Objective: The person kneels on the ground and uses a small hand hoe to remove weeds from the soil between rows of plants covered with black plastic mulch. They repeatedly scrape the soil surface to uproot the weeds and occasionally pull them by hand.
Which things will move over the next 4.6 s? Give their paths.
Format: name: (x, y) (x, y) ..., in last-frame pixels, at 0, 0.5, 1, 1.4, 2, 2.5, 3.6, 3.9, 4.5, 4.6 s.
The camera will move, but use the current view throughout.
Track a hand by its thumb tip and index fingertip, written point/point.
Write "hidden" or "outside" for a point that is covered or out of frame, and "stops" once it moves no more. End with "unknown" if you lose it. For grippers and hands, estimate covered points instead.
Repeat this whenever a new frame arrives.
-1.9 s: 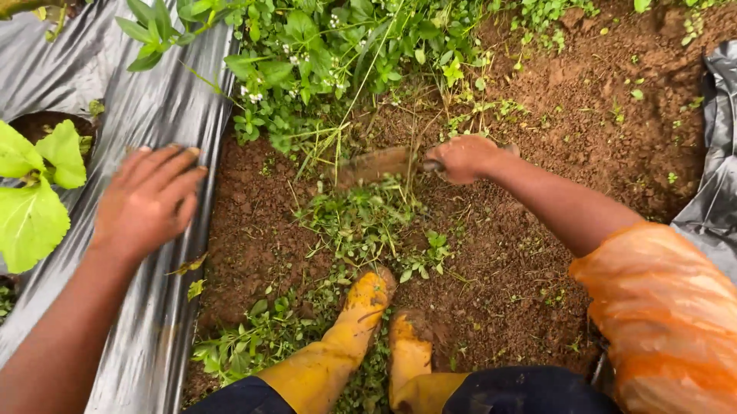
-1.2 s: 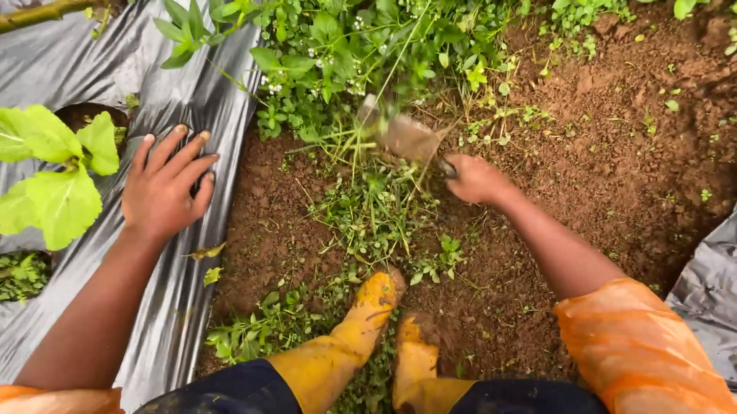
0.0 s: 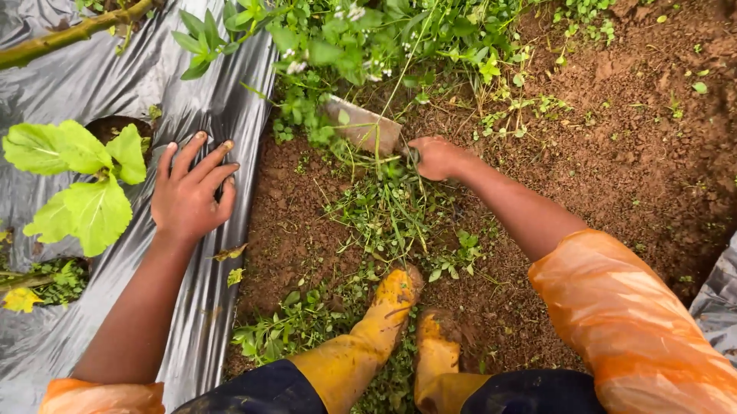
cleaver-like hand hoe: (375, 132) (412, 103) (409, 138) (444, 110) (449, 106) (428, 164) (526, 126) (492, 180) (490, 189) (488, 176)
pile of uprooted weeds: (388, 209) (388, 209) (388, 209) (388, 209) (388, 209) (393, 215) (367, 248) stops
left hand: (229, 176)/(235, 167) (228, 172)/(233, 166) (227, 174)/(234, 166) (228, 175)/(235, 167) (226, 172)/(234, 167) (224, 172)/(234, 166) (229, 171)/(238, 163) (279, 185)/(285, 173) (349, 225)/(354, 209) (348, 225)/(352, 209)
right hand: (423, 164)/(409, 148) (438, 155)/(436, 150) (459, 171)/(457, 177) (472, 165)/(467, 165) (475, 172)/(466, 164) (487, 208)/(472, 206) (541, 196)/(545, 190) (522, 241)/(515, 235) (539, 239)/(524, 223) (540, 234)/(527, 220)

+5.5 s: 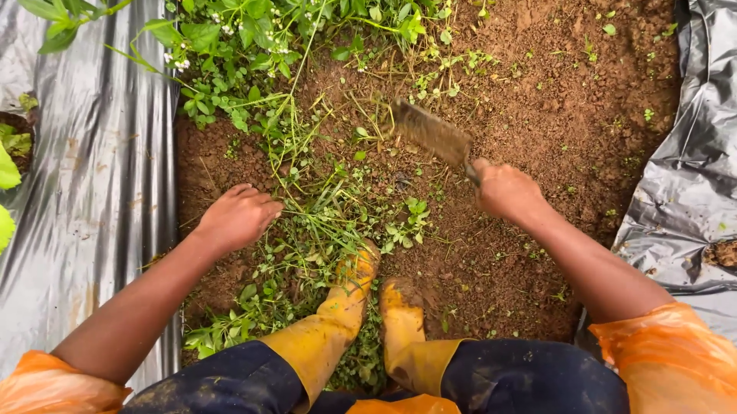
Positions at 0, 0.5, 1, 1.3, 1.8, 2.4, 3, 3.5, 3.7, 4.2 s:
cleaver-like hand hoe: (440, 138) (438, 128) (386, 70) (344, 127) (329, 133) (336, 174) (400, 124) (393, 73) (362, 88) (354, 125)
pile of uprooted weeds: (322, 230) (322, 230) (322, 230) (322, 230) (322, 230) (310, 260) (303, 254) stops
left hand: (274, 216)/(278, 209) (261, 220)/(265, 220) (253, 228)/(253, 227) (255, 217)/(262, 209) (243, 158)/(257, 149) (219, 145)/(229, 131) (231, 155)/(241, 148) (246, 157)/(253, 151) (242, 161)/(249, 156) (225, 154)/(231, 140)
right hand: (489, 192)/(479, 180) (477, 193)/(469, 187) (429, 130)/(428, 125) (399, 156)/(397, 152) (375, 175)/(368, 168) (405, 199)/(393, 192) (428, 192)/(429, 181) (408, 145)/(410, 145) (390, 158)/(392, 151) (396, 176)/(397, 163)

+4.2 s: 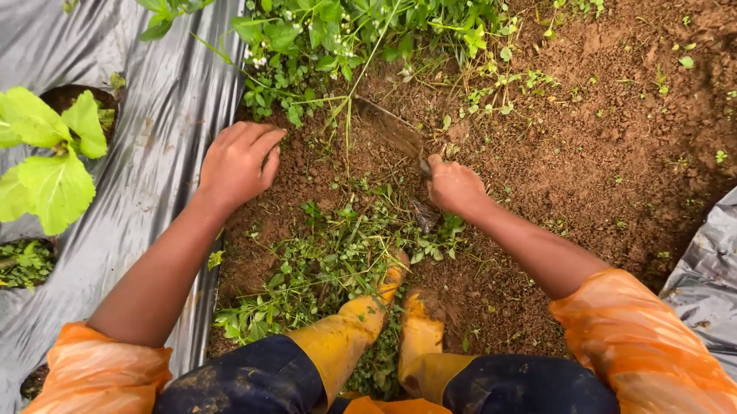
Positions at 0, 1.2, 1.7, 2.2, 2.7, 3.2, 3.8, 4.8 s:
cleaver-like hand hoe: (398, 132) (374, 119) (396, 133) (408, 136) (424, 142) (339, 130) (268, 43) (270, 57)
thin green weed stem: (222, 55) (204, 43) (193, 63) (290, 131) (319, 155) hidden hidden hidden
left hand: (276, 147)/(284, 135) (248, 98)/(247, 82) (224, 107)/(228, 116) (319, 186)/(312, 189) (197, 117)/(191, 92) (181, 132)/(168, 98) (172, 121)/(167, 89) (169, 114)/(169, 84)
right hand: (434, 187)/(436, 174) (403, 178)/(405, 165) (433, 198)/(431, 188) (445, 202)/(445, 189) (481, 211)/(476, 190) (388, 160)/(402, 175) (273, 108)/(262, 131) (275, 108)/(284, 123)

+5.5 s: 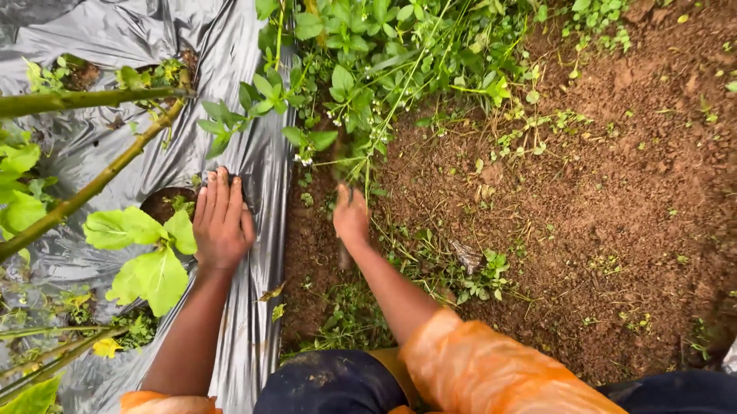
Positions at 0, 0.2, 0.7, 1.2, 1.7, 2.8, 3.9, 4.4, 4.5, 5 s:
cleaver-like hand hoe: (341, 167) (352, 196) (342, 211) (340, 210) (363, 206) (431, 132) (421, 193) (412, 201) (415, 208) (424, 153)
pile of uprooted weeds: (366, 308) (366, 308) (366, 308) (366, 308) (366, 308) (366, 308) (398, 281) (396, 279) (396, 277) (394, 288)
left hand: (238, 202)/(238, 179) (239, 202)/(238, 180) (241, 202)/(238, 180) (240, 203)/(237, 180) (241, 205)/(239, 182) (247, 209)/(239, 181) stops
right hand: (336, 186)/(351, 193) (350, 219)/(362, 224) (345, 242)/(338, 250) (343, 242)/(354, 242) (365, 231)/(359, 244) (462, 170)/(460, 154) (471, 218)/(472, 219) (454, 237)/(454, 236) (466, 236)/(467, 243) (446, 205)/(445, 204)

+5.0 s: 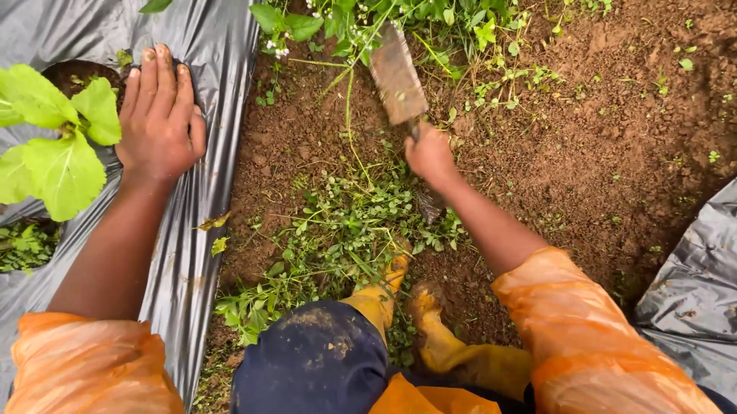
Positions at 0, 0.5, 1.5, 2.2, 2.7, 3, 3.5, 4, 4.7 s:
cleaver-like hand hoe: (400, 83) (378, 149) (434, 158) (337, 265) (420, 194) (373, 211) (368, 223) (519, 209) (519, 209)
pile of uprooted weeds: (349, 230) (349, 230) (349, 230) (336, 245) (340, 249) (345, 252) (359, 267) (419, 253) (419, 253)
small gray stone-like scrap: (430, 208) (430, 208) (430, 208) (430, 208) (412, 218) (399, 225) (378, 236) (440, 181) (441, 184)
right hand: (414, 143)/(414, 143) (420, 189)/(412, 190) (485, 194)/(487, 198) (406, 260)/(402, 273) (464, 236)/(451, 236) (423, 248)/(412, 250) (428, 212)/(440, 234) (548, 255)/(559, 257) (548, 261)/(553, 256)

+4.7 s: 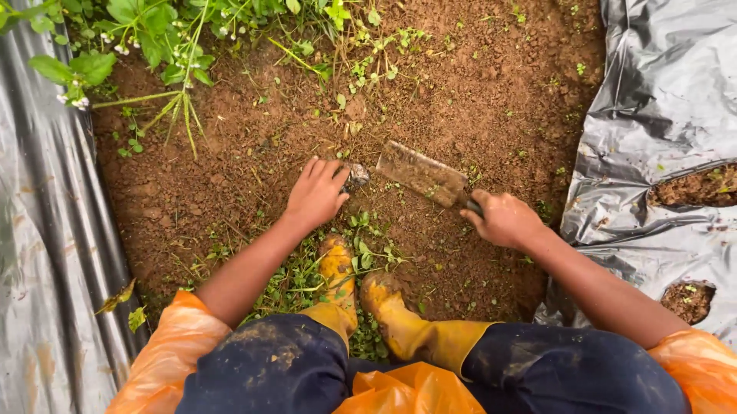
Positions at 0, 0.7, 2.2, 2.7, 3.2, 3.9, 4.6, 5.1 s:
cleaver-like hand hoe: (430, 178) (494, 76) (490, 60) outside outside outside outside outside
small gray stone-like scrap: (356, 176) (242, 278) hidden hidden hidden hidden hidden hidden
left hand: (347, 196)/(347, 172) (249, 294)/(239, 270) (116, 231)/(94, 209) unknown
right hand: (468, 219)/(474, 213) (501, 141)/(502, 147) (541, 102)/(551, 113) outside (597, 40)/(587, 69) (554, 59)/(546, 84) outside/(503, 9) (474, 10)/(475, 30)

